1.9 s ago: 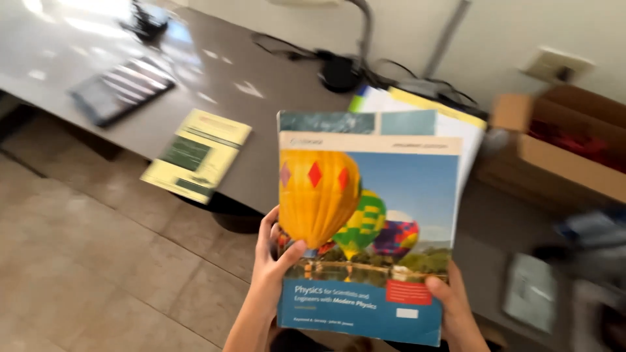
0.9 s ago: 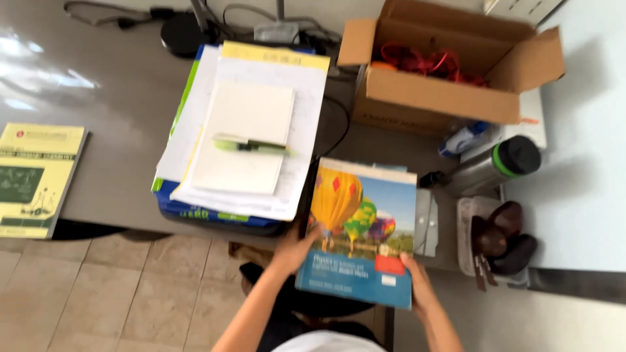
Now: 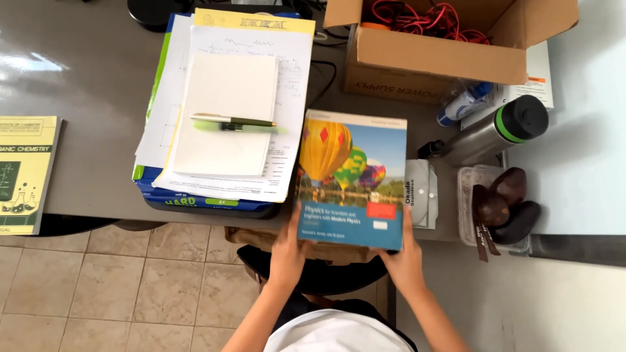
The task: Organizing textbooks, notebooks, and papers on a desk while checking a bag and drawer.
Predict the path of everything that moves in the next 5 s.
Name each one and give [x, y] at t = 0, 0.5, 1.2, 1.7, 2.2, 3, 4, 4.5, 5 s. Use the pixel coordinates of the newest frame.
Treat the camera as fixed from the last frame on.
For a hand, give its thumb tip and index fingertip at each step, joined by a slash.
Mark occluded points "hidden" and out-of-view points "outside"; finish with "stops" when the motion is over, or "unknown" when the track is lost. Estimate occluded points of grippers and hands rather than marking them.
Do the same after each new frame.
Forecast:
physics textbook stack with balloon cover: [352, 182] [351, 152] [382, 156] stops
yellow organic chemistry lab manual: [20, 176] [20, 176] [20, 176] [20, 176] [34, 170] [382, 157] [342, 144] stops
black chair: [328, 277] [328, 277] [328, 277] [328, 277] [328, 277] [328, 277] [328, 277] [324, 268] [323, 311]
left hand: [311, 242]/[296, 204] [316, 211]/[300, 174] [248, 249]/[253, 224] [24, 245]/outside [8, 234]/[32, 223] [308, 233]/[313, 192] [327, 225]/[339, 209] [300, 278]/[308, 268] [295, 322]/[297, 320]
right hand: [372, 247]/[412, 206] [370, 215]/[403, 170] [258, 189]/[251, 164] [82, 222]/[86, 222] [61, 199]/[57, 195] [403, 221]/[418, 199] [412, 206]/[410, 205] [354, 276]/[338, 269] [355, 316]/[334, 312]

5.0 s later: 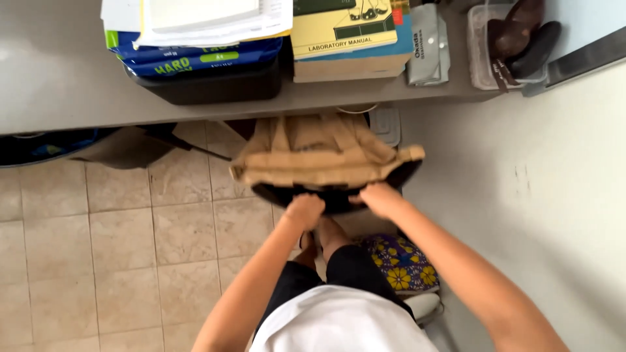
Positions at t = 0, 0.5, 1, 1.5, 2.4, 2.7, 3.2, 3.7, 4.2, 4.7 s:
black chair: [337, 198] [345, 232] stops
tan canvas tote bag: [323, 156] [327, 178] [336, 189] stops
gray desk drawer: [347, 106] [347, 106] [356, 121] [352, 111] [365, 164] [365, 164] [362, 166] [361, 168] stops
small black clip-like object: outside outside outside outside outside outside [367, 92] [326, 157] stops
left hand: [312, 215]/[313, 213] [330, 193]/[345, 178] [345, 135]/[347, 121] [344, 140]/[346, 116] [383, 137]/[389, 125] [360, 155]/[366, 141] [305, 162]/[308, 151] [297, 171]/[302, 161] stops
right hand: [370, 196]/[349, 198] [376, 198]/[372, 192] [370, 133]/[361, 113] [363, 141]/[358, 112] [442, 28]/[440, 1] outside [382, 105]/[375, 91] [331, 161]/[320, 154] [328, 164]/[318, 157] [333, 161]/[319, 162]

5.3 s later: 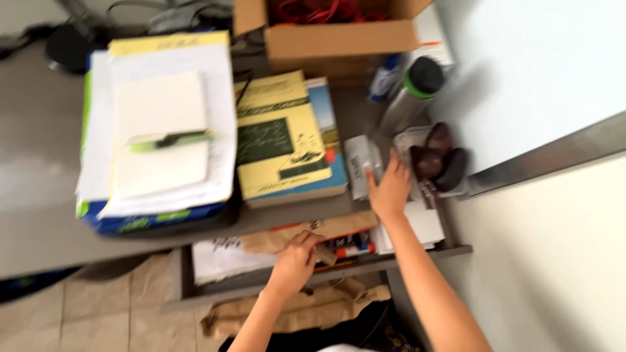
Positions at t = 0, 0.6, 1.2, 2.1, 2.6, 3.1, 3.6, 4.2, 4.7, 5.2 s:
black chair: [328, 334] [328, 334] [328, 334] [328, 334] [328, 334] [328, 334] [308, 342] [309, 331] [303, 279] [299, 262]
gray desk drawer: [328, 275] [328, 275] [328, 275] [325, 271] [315, 218] [305, 216] hidden hidden hidden hidden
gray Okada plastic pouch: [364, 166] [373, 164] [224, 285] [233, 274] hidden hidden hidden hidden hidden hidden
left hand: [312, 251]/[323, 239] [308, 250]/[320, 236] [197, 297]/[191, 274] [303, 283]/[296, 224] [288, 226]/[297, 202] [284, 240]/[286, 223] [228, 327]/[212, 328] [242, 335]/[237, 319] [238, 282]/[236, 271] [191, 247]/[153, 255]
right hand: [367, 170]/[384, 154] [362, 172]/[380, 171] [248, 288]/[240, 268] [342, 280]/[338, 216] [336, 216]/[337, 199] [339, 245]/[343, 226] [370, 286]/[356, 292] [355, 306]/[353, 296] [347, 253]/[347, 246] [339, 255]/[354, 273]

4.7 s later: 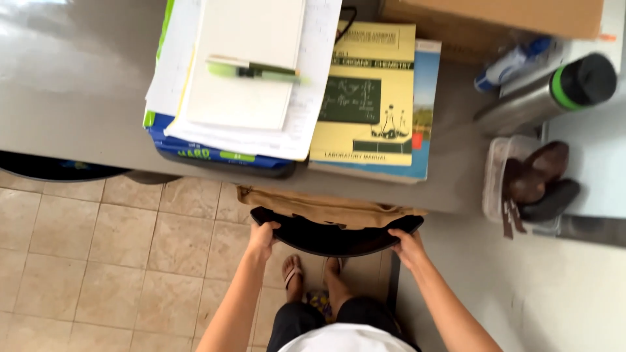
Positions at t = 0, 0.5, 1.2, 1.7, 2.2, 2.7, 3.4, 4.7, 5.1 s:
yellow organic chemistry lab manual: [367, 94] [367, 94] [367, 94] [367, 94] [367, 94] [367, 94] [381, 90] [400, 79] [400, 79]
black chair: [335, 238] [337, 215] stops
white notebook with pens on top: [245, 61] [245, 61] [245, 61] [245, 47] [250, 42] [420, 110] [440, 104] [378, 88] [379, 91]
left hand: [278, 224]/[277, 213] [247, 183]/[210, 181] [215, 70]/[188, 39] [221, 40]/[206, 41] [221, 25]/[217, 19] [402, 92]/[388, 88] [381, 92]/[363, 67] [356, 99]/[353, 58] [350, 102]/[358, 71]
right hand: [390, 229]/[392, 221] [387, 231]/[396, 253] [315, 68]/[321, 42] [273, 63]/[294, 27] [311, 49]/[314, 35] [454, 102]/[446, 100] [477, 91]/[473, 91] [398, 104]/[408, 82] [396, 110]/[408, 82]

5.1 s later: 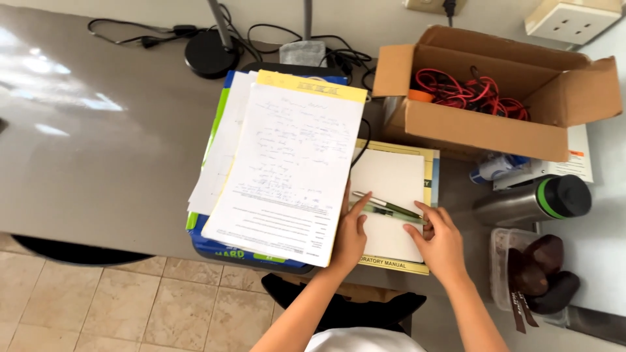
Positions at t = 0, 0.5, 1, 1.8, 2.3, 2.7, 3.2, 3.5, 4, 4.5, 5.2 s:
yellow pad with handwritten sheets: [289, 168] [289, 168] [301, 171] [163, 190] [173, 186] [131, 210] [137, 197] [190, 170] [228, 143] [276, 80] [280, 76]
white sheets with circuit diagrams: [217, 152] [217, 152] [217, 152] [217, 152] [217, 152] [220, 176] [231, 173] [225, 167] [244, 167] [234, 159] [263, 163]
coiled white USB cable: hidden hidden hidden [277, 99] [300, 107] [310, 113] stops
left hand: [363, 218]/[371, 193] [360, 234]/[377, 211] [249, 162]/[224, 132] [111, 193]/[113, 174] [124, 188]/[129, 172] [83, 213]/[89, 197] [88, 201]/[93, 181] [148, 164]/[145, 143] [220, 156]/[227, 128] [216, 143]/[223, 123] [230, 138]/[219, 110]
right hand: [405, 228]/[414, 203] [379, 207]/[384, 184] [344, 172]/[350, 165] [259, 126]/[251, 109] [252, 133]/[260, 111] [224, 146]/[192, 149] [221, 146]/[218, 147] [219, 132]/[213, 130] [216, 158]/[209, 160] [223, 151]/[196, 142] [313, 145]/[334, 125]

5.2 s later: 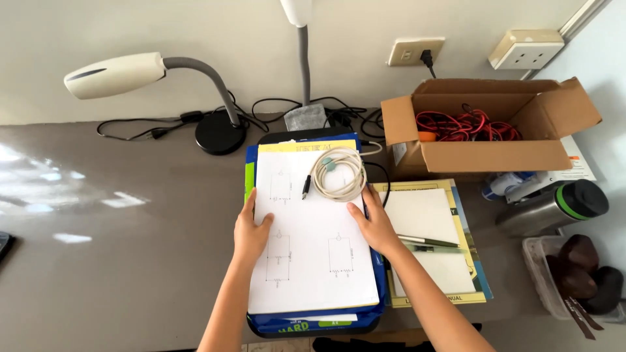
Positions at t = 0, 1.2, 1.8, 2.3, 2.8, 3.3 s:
white sheets with circuit diagrams: [311, 233] [343, 235] stops
left hand: [270, 213]/[253, 189] [417, 242]/[425, 237] [495, 247]/[491, 249] [484, 240]/[480, 242] [403, 260]/[398, 267] [284, 316]/[281, 329]
right hand: [349, 204]/[361, 180] [570, 267]/[580, 266] outside outside [551, 252]/[567, 257] [423, 245]/[436, 245]

